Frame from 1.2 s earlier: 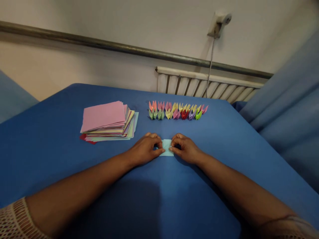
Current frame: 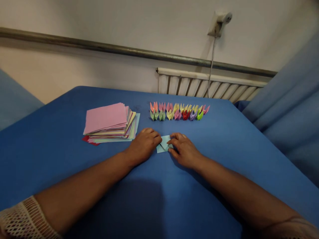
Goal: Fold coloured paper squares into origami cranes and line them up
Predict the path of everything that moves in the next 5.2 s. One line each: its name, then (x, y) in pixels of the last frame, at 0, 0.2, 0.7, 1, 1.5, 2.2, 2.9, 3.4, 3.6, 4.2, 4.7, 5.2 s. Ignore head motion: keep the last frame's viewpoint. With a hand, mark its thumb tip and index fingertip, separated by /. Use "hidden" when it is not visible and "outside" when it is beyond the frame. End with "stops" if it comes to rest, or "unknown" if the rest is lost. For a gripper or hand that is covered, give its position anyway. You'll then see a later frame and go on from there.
light blue folded paper: (164, 144) (166, 143) (161, 141) (161, 141) (161, 140) (161, 140) stops
left hand: (162, 143)/(161, 144) (163, 148)/(163, 149) (155, 148)/(161, 145) (157, 147)/(163, 139) (160, 149)/(163, 147) (162, 151)/(162, 149) (161, 148)/(160, 147) (157, 143)/(156, 143) (157, 145)/(162, 143) (155, 150)/(160, 148) (159, 149)/(164, 145) (161, 147)/(158, 148)
right hand: (170, 149)/(167, 144) (169, 149)/(167, 145) (166, 147)/(161, 143) (166, 149)/(161, 143) (167, 149)/(161, 145) (165, 148)/(162, 145) (166, 144)/(165, 145) (167, 141)/(168, 142) (167, 142)/(166, 143) (169, 149)/(162, 143) (172, 149)/(165, 144) (171, 147)/(167, 145)

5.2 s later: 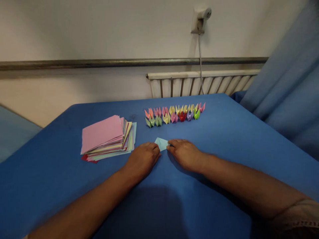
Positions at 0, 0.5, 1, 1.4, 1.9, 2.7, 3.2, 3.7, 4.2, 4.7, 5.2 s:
light blue folded paper: (161, 144) (163, 143) (163, 141) (166, 146) (167, 142) (170, 140) (169, 142) (166, 148) (168, 144) (167, 147) (166, 149)
left hand: (161, 154)/(160, 155) (160, 151)/(161, 153) (157, 146)/(159, 147) (159, 148)/(162, 148) (159, 141)/(158, 137) (166, 145)/(166, 141) (166, 148)/(167, 148) (162, 140)/(162, 148) (166, 155)/(166, 146) (166, 150)/(163, 148) (162, 142)/(162, 151)
right hand: (172, 152)/(168, 151) (173, 144)/(167, 143) (170, 142)/(166, 139) (169, 135)/(167, 139) (166, 141)/(171, 143) (168, 139)/(171, 141) (167, 141)/(170, 143) (164, 148)/(168, 149) (166, 144)/(169, 145) (165, 148)/(168, 149) (165, 150)/(168, 151)

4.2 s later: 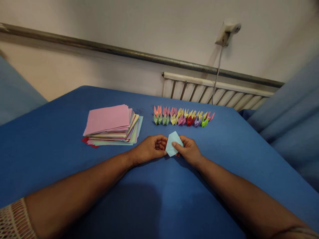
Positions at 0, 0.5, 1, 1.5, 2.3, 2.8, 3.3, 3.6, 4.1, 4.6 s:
light blue folded paper: (173, 143) (171, 147) (171, 149) (170, 141) (172, 144) (173, 142) (169, 150) (172, 145) (171, 145) (169, 141)
left hand: (169, 155)/(170, 145) (171, 149)/(167, 147) (168, 140)/(166, 149) (169, 144)/(165, 141) (170, 154)/(169, 141) (169, 152)/(169, 140) (168, 141)/(165, 149) (171, 149)/(167, 149) (171, 151)/(169, 143) (172, 152)/(170, 139)
right hand: (171, 143)/(173, 145) (170, 147)/(171, 149) (169, 149)/(171, 151) (171, 145)/(172, 145) (170, 143)/(170, 145) (171, 140)/(171, 143) (168, 150)/(170, 152) (169, 144)/(170, 146) stops

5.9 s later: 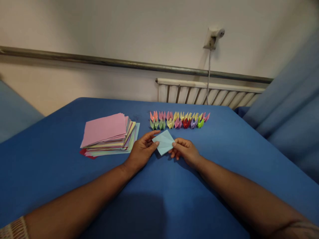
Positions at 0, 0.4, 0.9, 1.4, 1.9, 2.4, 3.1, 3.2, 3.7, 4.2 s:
light blue folded paper: (164, 142) (164, 145) (166, 144) (163, 148) (165, 150) (166, 151) (167, 150) (167, 150) (164, 151) (166, 147)
left hand: (161, 143)/(160, 133) (161, 144)/(161, 140) (168, 153)/(164, 143) (162, 148)/(160, 146) (162, 148)/(162, 147) (158, 148)/(159, 148) (165, 152)/(164, 148) (164, 148)/(163, 147) (163, 147)/(161, 141) (159, 144)/(158, 135)
right hand: (172, 143)/(172, 148) (169, 146)/(173, 151) (168, 149)/(173, 153) (169, 148)/(172, 144) (171, 150)/(169, 138) (172, 151)/(165, 140) (172, 148)/(169, 147) (171, 149)/(169, 148) (171, 145)/(170, 142) (172, 141)/(172, 146)

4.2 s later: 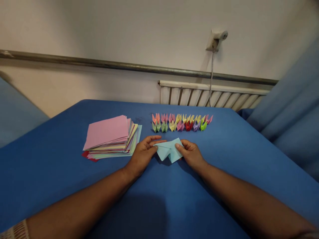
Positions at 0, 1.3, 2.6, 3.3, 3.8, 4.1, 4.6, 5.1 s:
light blue folded paper: (169, 150) (169, 158) (166, 153) (165, 155) (167, 158) (168, 157) (166, 156) (162, 149)
left hand: (161, 147)/(161, 138) (172, 157)/(168, 155) (170, 154)/(166, 155) (170, 152)/(169, 153) (168, 148)/(167, 155) (164, 144)/(163, 150) (171, 153)/(168, 149) (164, 146)/(164, 146)
right hand: (175, 145)/(175, 149) (171, 153)/(171, 153) (173, 155)/(174, 152) (174, 157)/(171, 158) (169, 157)/(176, 159) (171, 156)/(177, 157) (170, 156)/(175, 156) (171, 155)/(173, 154)

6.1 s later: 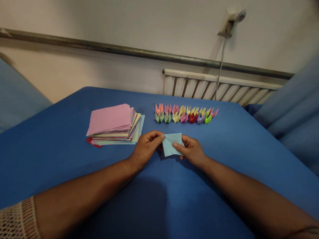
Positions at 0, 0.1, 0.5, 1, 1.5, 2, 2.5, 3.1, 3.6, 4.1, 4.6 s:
light blue folded paper: (172, 144) (172, 144) (172, 144) (171, 145) (171, 145) (172, 143) (166, 150) (173, 154) stops
left hand: (166, 136)/(166, 140) (166, 137)/(165, 137) (166, 137)/(166, 138) (169, 138)/(167, 140) (168, 138)/(168, 141) (162, 132)/(167, 137) (163, 145)/(163, 139) (172, 158)/(176, 154) (173, 152)/(171, 155) stops
right hand: (172, 144)/(170, 142) (172, 144)/(170, 142) (172, 144)/(170, 141) (172, 146)/(170, 143) (173, 146)/(175, 149) (172, 144)/(171, 143) (176, 145)/(178, 144) (191, 165)/(182, 157) (189, 169)/(179, 159) (190, 171)/(177, 157) (189, 170)/(180, 157)

